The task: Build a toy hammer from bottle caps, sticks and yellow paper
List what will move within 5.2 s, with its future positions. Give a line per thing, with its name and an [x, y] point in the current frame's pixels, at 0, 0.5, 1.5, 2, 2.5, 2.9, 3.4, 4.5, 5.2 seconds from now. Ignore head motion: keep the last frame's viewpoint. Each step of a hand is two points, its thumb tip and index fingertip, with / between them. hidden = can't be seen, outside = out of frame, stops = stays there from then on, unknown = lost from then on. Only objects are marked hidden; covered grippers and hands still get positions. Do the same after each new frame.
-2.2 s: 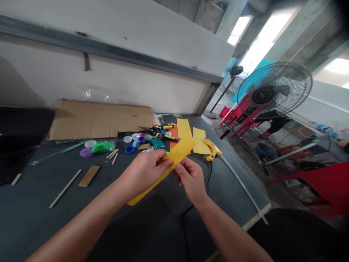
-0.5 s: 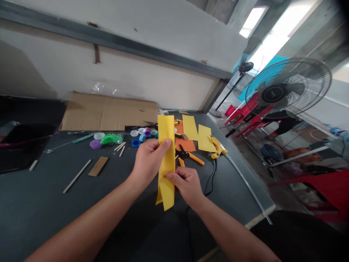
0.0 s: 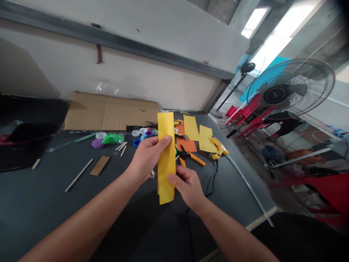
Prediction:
folded yellow paper strip: [166, 158] [168, 157] [161, 151] [158, 148] [142, 141] [163, 149] [164, 153] [150, 139] [150, 145]
left hand: [172, 138]/[172, 146] [174, 139]/[173, 148] [165, 135]/[164, 138] [162, 136]/[162, 138] [144, 125]/[145, 128] [168, 136]/[169, 140] [169, 138]/[170, 141] [158, 130]/[158, 133] [162, 138]/[161, 143]
right hand: [167, 176]/[169, 181] [167, 173]/[171, 178] [165, 164]/[172, 171] [164, 147]/[164, 155] [159, 161]/[159, 171] [163, 159]/[163, 163] [162, 161]/[163, 163] [156, 168]/[163, 182] [167, 160]/[165, 168]

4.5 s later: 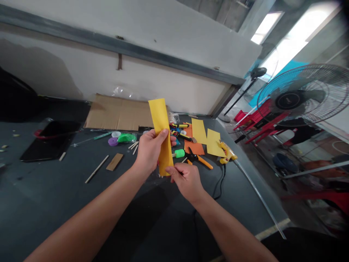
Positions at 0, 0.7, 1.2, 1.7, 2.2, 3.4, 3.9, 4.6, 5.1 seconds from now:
folded yellow paper strip: [162, 138] [163, 144] [169, 167] [185, 158] [175, 141] [174, 181] [169, 180] [167, 171] [171, 166]
toy hammer with pink and green caps: [169, 156] [169, 156] [169, 156] [169, 156] [169, 156] [169, 156] [170, 155] [161, 150] [157, 149]
left hand: [171, 130]/[170, 134] [174, 138]/[173, 143] [183, 164]/[177, 174] [183, 168]/[178, 174] [155, 146]/[149, 151] [152, 162]/[154, 151] [155, 161]/[158, 151] [157, 164]/[158, 165] [179, 185]/[181, 169]
right hand: [168, 166]/[173, 180] [178, 159]/[175, 167] [205, 144]/[205, 151] [194, 148]/[194, 156] [204, 142]/[205, 147] [190, 168]/[186, 169] [186, 164]/[180, 164] [180, 161]/[176, 162] [183, 168]/[182, 161]

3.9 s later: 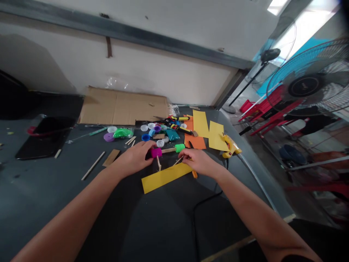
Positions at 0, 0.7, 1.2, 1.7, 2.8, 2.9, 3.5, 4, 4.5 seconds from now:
folded yellow paper strip: [167, 176] [165, 167] [169, 161] [167, 159] [165, 154] [165, 154] [165, 146] [168, 148] [180, 154]
toy hammer with pink and green caps: [168, 151] [157, 146] stops
orange-handled pliers: [195, 172] [195, 172] [195, 172] [195, 172] [195, 172] [195, 172] [193, 159] [194, 147] [196, 148]
thin wooden stick: [178, 162] [178, 162] [178, 162] [178, 162] [178, 162] [178, 162] [178, 162] [178, 159] [187, 139]
left hand: [152, 157]/[156, 147] [152, 161]/[154, 161] [178, 181]/[180, 165] [172, 177]/[177, 162] [172, 174]/[179, 159] [169, 171]/[177, 158] [153, 160]/[157, 162] [157, 164]/[162, 165] [167, 169]/[171, 170]
right hand: [185, 160]/[179, 160] [179, 157]/[174, 157] [182, 164]/[181, 156] [181, 165]/[178, 155] [182, 154]/[179, 154] [182, 155]/[178, 156] [187, 170]/[184, 162] [189, 158]/[186, 154] [190, 144]/[188, 145]

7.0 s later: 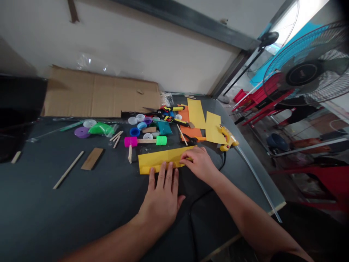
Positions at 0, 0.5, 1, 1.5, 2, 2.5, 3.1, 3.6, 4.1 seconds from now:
left hand: [185, 194]/[178, 170] [182, 195]/[177, 173] [169, 198]/[156, 175] [168, 198]/[155, 175] [168, 197]/[159, 173] [169, 198]/[159, 172] [168, 197]/[163, 171] stops
right hand: [180, 159]/[182, 161] [180, 158]/[183, 161] [180, 158]/[183, 161] [179, 157]/[183, 160] [180, 157]/[184, 160] [181, 158]/[184, 160] [182, 164]/[178, 159] [177, 185]/[172, 168] [187, 179]/[182, 163]

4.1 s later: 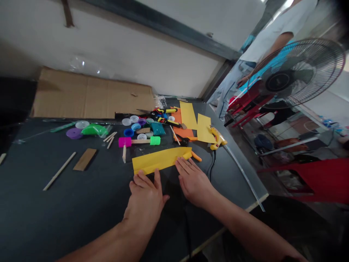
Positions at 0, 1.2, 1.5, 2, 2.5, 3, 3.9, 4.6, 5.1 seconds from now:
left hand: [161, 193]/[157, 170] [154, 194]/[140, 176] [152, 194]/[140, 175] [154, 194]/[140, 175] [148, 197]/[140, 176] [153, 195]/[145, 174] [151, 199]/[145, 177] [148, 195]/[146, 175] [141, 183]/[141, 180]
right hand: [181, 176]/[175, 162] [187, 173]/[186, 159] [166, 178]/[163, 161] [186, 174]/[181, 159] [166, 184]/[160, 167] [182, 174]/[180, 158] [172, 175]/[171, 159] [188, 174]/[185, 159] [187, 171]/[186, 159]

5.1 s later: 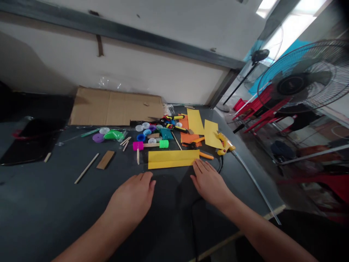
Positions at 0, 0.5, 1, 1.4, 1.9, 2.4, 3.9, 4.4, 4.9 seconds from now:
folded yellow paper strip: [174, 159] [176, 166] [175, 157] [174, 156] [173, 153] [173, 153] [173, 153] [158, 133] [160, 135]
left hand: [151, 182]/[151, 180] [152, 171]/[149, 158] [150, 167]/[149, 158] [148, 183]/[155, 171] [150, 182]/[156, 168] [149, 184]/[153, 172] [167, 175]/[161, 149] [159, 152]/[162, 146] [161, 156]/[165, 149]
right hand: [193, 174]/[192, 162] [188, 173]/[184, 169] [166, 169]/[161, 163] [163, 165]/[160, 160] [156, 163]/[153, 164] [154, 168]/[154, 169] [173, 161]/[169, 163] [173, 152]/[166, 157] [164, 131]/[170, 124]

